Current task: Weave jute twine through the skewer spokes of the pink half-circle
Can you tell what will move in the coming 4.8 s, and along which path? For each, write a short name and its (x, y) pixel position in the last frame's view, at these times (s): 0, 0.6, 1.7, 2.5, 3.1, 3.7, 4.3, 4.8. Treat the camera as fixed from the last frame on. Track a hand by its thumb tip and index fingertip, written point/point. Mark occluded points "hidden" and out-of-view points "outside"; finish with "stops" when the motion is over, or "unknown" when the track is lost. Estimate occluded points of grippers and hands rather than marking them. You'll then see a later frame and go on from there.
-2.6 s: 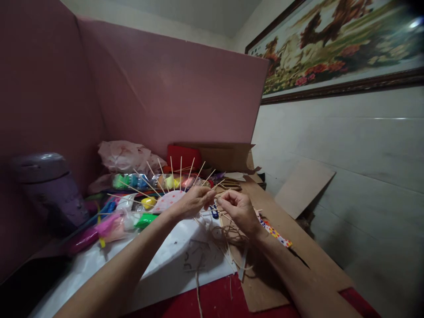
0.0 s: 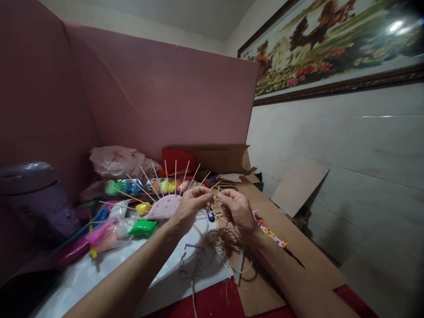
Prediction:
jute twine: (220, 230) (219, 231) (216, 231) (215, 231) (212, 233) (213, 234) (214, 233) (216, 234)
left hand: (215, 195)/(212, 197) (214, 194)/(214, 194) (215, 194)/(215, 198) (214, 193)/(209, 200) (211, 190)/(202, 199) (215, 194)/(207, 202) (210, 189)/(208, 202) (216, 195)/(211, 200)
right hand: (218, 194)/(220, 198) (214, 198)/(215, 201) (213, 200)/(215, 203) (210, 200)/(210, 204) (211, 199)/(210, 210) (211, 201)/(214, 207) (214, 199)/(218, 203) (211, 201)/(214, 206)

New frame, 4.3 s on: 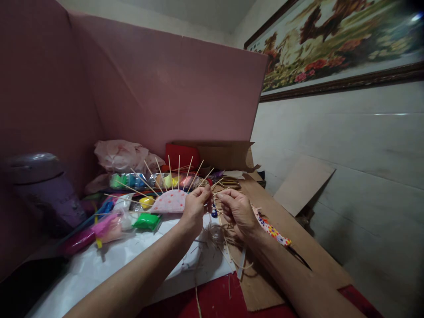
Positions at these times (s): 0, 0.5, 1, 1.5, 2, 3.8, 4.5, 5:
left hand: (214, 184)/(211, 197) (220, 190)/(215, 196) (215, 186)/(211, 197) (216, 187)/(212, 198) (221, 192)/(224, 191) unknown
right hand: (218, 194)/(222, 198) (215, 196)/(218, 201) (215, 197)/(217, 201) (219, 193)/(222, 198) (220, 195)/(222, 199) (226, 189)/(229, 196) (222, 192)/(224, 198) (219, 194)/(222, 200)

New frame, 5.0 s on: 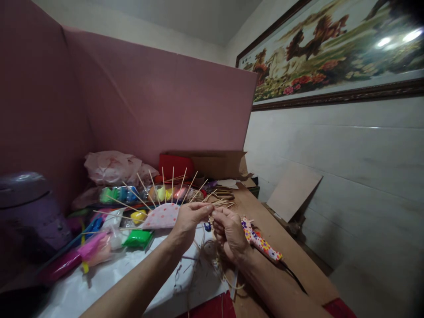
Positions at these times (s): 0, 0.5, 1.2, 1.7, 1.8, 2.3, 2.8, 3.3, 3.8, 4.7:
jute twine: (209, 242) (210, 243) (210, 244) (207, 246) (207, 246) (211, 245) (214, 243) (213, 242) (210, 243) (171, 256)
left hand: (215, 208)/(214, 208) (213, 208)/(208, 211) (211, 205)/(202, 212) (211, 205)/(207, 213) (211, 205)/(208, 212) (211, 207)/(210, 209) (209, 204)/(211, 207) (207, 207)/(206, 209) (216, 208)/(211, 213) (182, 228)/(179, 232)
right hand: (212, 211)/(215, 217) (211, 212)/(211, 216) (209, 212)/(210, 217) (213, 208)/(211, 218) (213, 208)/(211, 217) (211, 207)/(211, 215) (211, 209)/(213, 213) (213, 206)/(216, 216) (217, 191)/(219, 195) (212, 223)/(207, 224)

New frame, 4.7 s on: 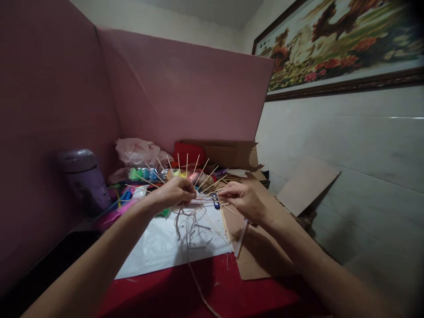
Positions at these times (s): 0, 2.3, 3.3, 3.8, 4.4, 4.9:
jute twine: (188, 216) (177, 222) (178, 222) stops
pink half-circle with skewer spokes: (190, 193) (190, 193) (180, 194) (179, 186) (185, 181) (187, 184)
left hand: (196, 197)/(194, 200) (159, 203)/(163, 204) (162, 202)/(167, 204) (163, 198)/(167, 201) (170, 194)/(173, 196) (171, 197)/(174, 197)
right hand: (222, 197)/(217, 197) (209, 206)/(199, 207) (208, 204)/(203, 206) (211, 202)/(204, 201) (210, 193)/(207, 194) (210, 195)/(207, 196)

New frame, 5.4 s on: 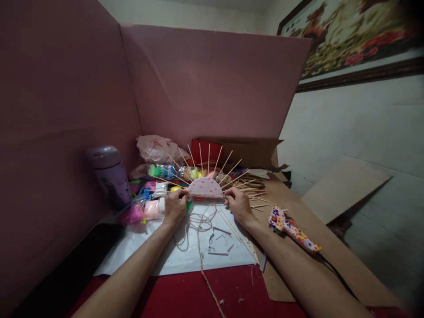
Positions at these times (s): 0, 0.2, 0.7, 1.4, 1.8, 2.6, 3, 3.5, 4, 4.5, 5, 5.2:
jute twine: (199, 220) (199, 219) (199, 219) (199, 219) (199, 219) (199, 219) (199, 219) (201, 219) (203, 219) (207, 219) (213, 222) (213, 224)
left hand: (188, 194)/(190, 192) (187, 194)/(190, 193) (185, 195)/(188, 194) (182, 197)/(185, 194) (181, 197)/(184, 192) (182, 197)/(184, 192) (181, 198)/(184, 193) (194, 202)/(190, 195) (196, 204)/(197, 198) (199, 210)/(203, 204) (208, 218)/(213, 214) (213, 221)/(215, 215)
right hand: (228, 196)/(224, 196) (228, 197)/(223, 197) (228, 200)/(221, 199) (222, 202)/(221, 203) (224, 201)/(222, 203) (225, 201)/(223, 204) (225, 203)/(223, 205) (234, 188)/(234, 188) (237, 186)/(237, 186) (239, 183)/(242, 188) (242, 184)/(245, 187) (242, 184)/(244, 185)

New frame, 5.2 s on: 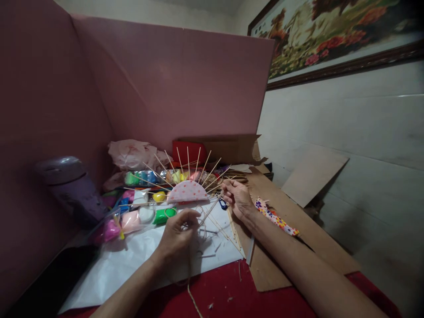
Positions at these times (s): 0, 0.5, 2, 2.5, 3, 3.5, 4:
left hand: (197, 225)/(199, 219) (196, 221)/(198, 219) (202, 199)/(204, 201) (202, 202)/(200, 208) (201, 204)/(199, 210) (202, 204)/(201, 207) (202, 203)/(203, 205)
right hand: (224, 183)/(227, 184) (222, 182)/(223, 184) (205, 202)/(207, 209) (204, 210)/(207, 214) (201, 209)/(206, 215) (202, 207)/(205, 213) (202, 205)/(205, 212)

